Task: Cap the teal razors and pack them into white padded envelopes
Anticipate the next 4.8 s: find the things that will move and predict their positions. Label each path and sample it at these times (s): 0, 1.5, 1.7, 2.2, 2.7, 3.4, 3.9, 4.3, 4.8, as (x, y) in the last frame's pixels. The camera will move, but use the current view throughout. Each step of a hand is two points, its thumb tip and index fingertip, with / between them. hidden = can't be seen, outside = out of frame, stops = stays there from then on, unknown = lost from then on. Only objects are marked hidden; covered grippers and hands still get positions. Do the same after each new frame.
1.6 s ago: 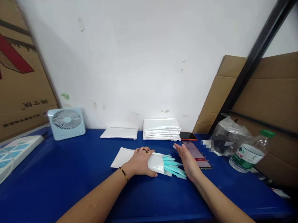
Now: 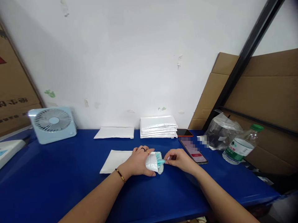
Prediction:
white padded envelope: (130, 162) (128, 164) (128, 163) (128, 163) (129, 163) (128, 163) (131, 164) (141, 171) (138, 169)
bunch of teal razors: (160, 161) (159, 161) (159, 161) (159, 163) (160, 166) (158, 168) hidden hidden hidden
left hand: (155, 178)/(156, 150) (153, 178)/(155, 151) (153, 177)/(155, 151) (154, 176)/(154, 150) (153, 178)/(154, 150) (154, 177)/(154, 150) (150, 185)/(159, 163) (152, 222)/(152, 178) (143, 180)/(140, 187)
right hand: (167, 163)/(166, 161) (162, 160)/(159, 162) (164, 155)/(159, 152) (168, 170)/(158, 152) (171, 178)/(165, 158) (167, 186)/(167, 159) (171, 183)/(158, 167) (163, 186)/(162, 189) (153, 199)/(145, 188)

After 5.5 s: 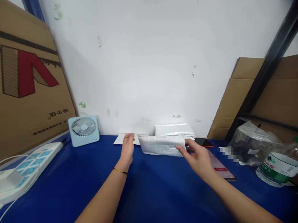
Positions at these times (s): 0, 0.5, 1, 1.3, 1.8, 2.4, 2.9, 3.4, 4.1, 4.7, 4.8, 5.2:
white padded envelope: (162, 146) (133, 134) (134, 135) (156, 135) stops
white padded envelope: (174, 129) (174, 129) (172, 130) (169, 126) (167, 153) (162, 153) (159, 143) (156, 139) (150, 152) (145, 143) (144, 142) (129, 146)
bunch of teal razors: hidden hidden hidden hidden hidden hidden hidden (180, 157) (177, 161) (173, 162) (171, 163) (170, 163)
left hand: (132, 136)/(134, 137) (129, 142)/(127, 139) (131, 144)/(129, 140) (137, 140)/(133, 135) (161, 166)/(161, 141) (154, 161)/(161, 144) (160, 150)/(169, 137) (160, 145)/(169, 134) (146, 157)/(153, 147) (137, 147)/(149, 135) (136, 146)/(148, 135) (129, 147)/(130, 138)
right hand: (178, 148)/(178, 148) (143, 135)/(145, 134) (187, 126)/(191, 127) (186, 121)/(187, 120) (177, 147)/(180, 142) (182, 147)/(176, 145) (181, 146)/(176, 145) (178, 148)/(177, 151) (181, 147)/(181, 154) (178, 150)/(178, 152) (178, 150)/(177, 152) (175, 154)/(171, 148)

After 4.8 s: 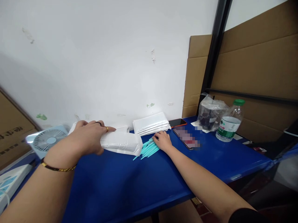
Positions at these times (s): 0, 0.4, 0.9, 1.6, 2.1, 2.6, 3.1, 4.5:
white padded envelope: (109, 140) (98, 147) (104, 150) (109, 152) (106, 152) stops
left hand: (99, 147)/(115, 132) (96, 149)/(100, 139) (104, 149)/(107, 147) (116, 153)/(116, 145) (142, 151)/(141, 152) (141, 146)/(140, 143) (142, 145)/(140, 146) (143, 144)/(142, 145)
right hand: (153, 137)/(154, 138) (150, 141)/(147, 137) (151, 145)/(148, 142) (159, 160)/(150, 150) (157, 149)/(157, 149) (157, 142)/(158, 141) (159, 141)/(160, 141) (159, 142)/(160, 141)

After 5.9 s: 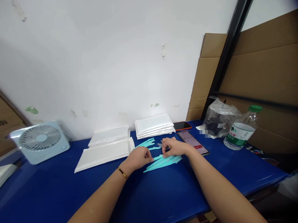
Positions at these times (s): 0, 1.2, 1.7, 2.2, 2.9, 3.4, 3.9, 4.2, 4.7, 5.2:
teal razor: hidden hidden hidden hidden hidden (167, 167) (167, 167) (167, 167) (167, 163) (148, 152)
clear razor cap: hidden hidden hidden hidden hidden (181, 167) (181, 167) (181, 167) (179, 162) (169, 144)
left hand: (154, 159)/(149, 160) (157, 159)/(153, 158) (149, 153)/(147, 154) (150, 158)/(148, 159) (158, 164)/(155, 165) (150, 153)/(148, 151) (149, 154)/(148, 156) (146, 151)/(143, 152) (159, 164)/(157, 164) (143, 152)/(142, 154)
right hand: (164, 158)/(165, 156) (171, 156)/(170, 152) (168, 147)/(169, 146) (172, 156)/(172, 153) (175, 157)/(175, 155) (171, 146)/(172, 145) (174, 154)/(174, 153) (168, 148)/(170, 148) (177, 161)/(175, 158) (170, 145)/(170, 147)

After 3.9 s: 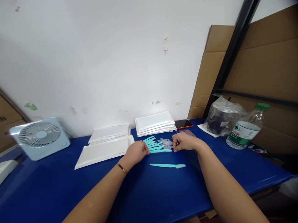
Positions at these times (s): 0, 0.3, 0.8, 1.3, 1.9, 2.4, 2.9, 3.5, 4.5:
teal razor: (168, 165) (168, 165) (167, 162) (149, 151) (141, 141) (142, 142) (147, 152) (154, 169) (152, 169)
clear razor cap: (181, 165) (181, 165) (180, 161) (170, 143) (159, 135) (157, 137) (158, 148) (167, 167) (166, 167)
left hand: (149, 153)/(148, 154) (146, 149)/(143, 150) (159, 162)/(157, 162) (143, 150)/(142, 153) (135, 143)/(137, 147) (135, 144)/(137, 148) (141, 154)/(142, 158) (145, 168)/(145, 168) (140, 157)/(139, 161)
right hand: (174, 153)/(175, 151) (169, 146)/(171, 146) (178, 160)/(176, 156) (171, 143)/(171, 145) (161, 132)/(162, 134) (159, 134)/(160, 137) (159, 148)/(160, 150) (164, 150)/(162, 148) (170, 151)/(167, 149)

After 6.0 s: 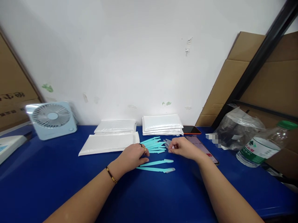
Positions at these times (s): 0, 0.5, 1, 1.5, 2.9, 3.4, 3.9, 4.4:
teal razor: (156, 163) (156, 163) (156, 163) (156, 163) (156, 163) (161, 167) stops
teal razor: hidden (153, 156) (152, 156) (155, 159) (157, 159) (155, 163) stops
left hand: (148, 160)/(148, 158) (147, 155)/(145, 158) (145, 154)/(143, 158) (151, 157)/(151, 155) (158, 169)/(158, 157) (159, 169)/(159, 158) (157, 165)/(157, 150) (160, 173)/(159, 156)
right hand: (170, 153)/(169, 153) (174, 147)/(170, 149) (170, 153)/(170, 155) (172, 151)/(171, 152) (172, 158)/(174, 157) (172, 152)/(172, 152) (176, 150)/(175, 152) (175, 151)/(173, 152)

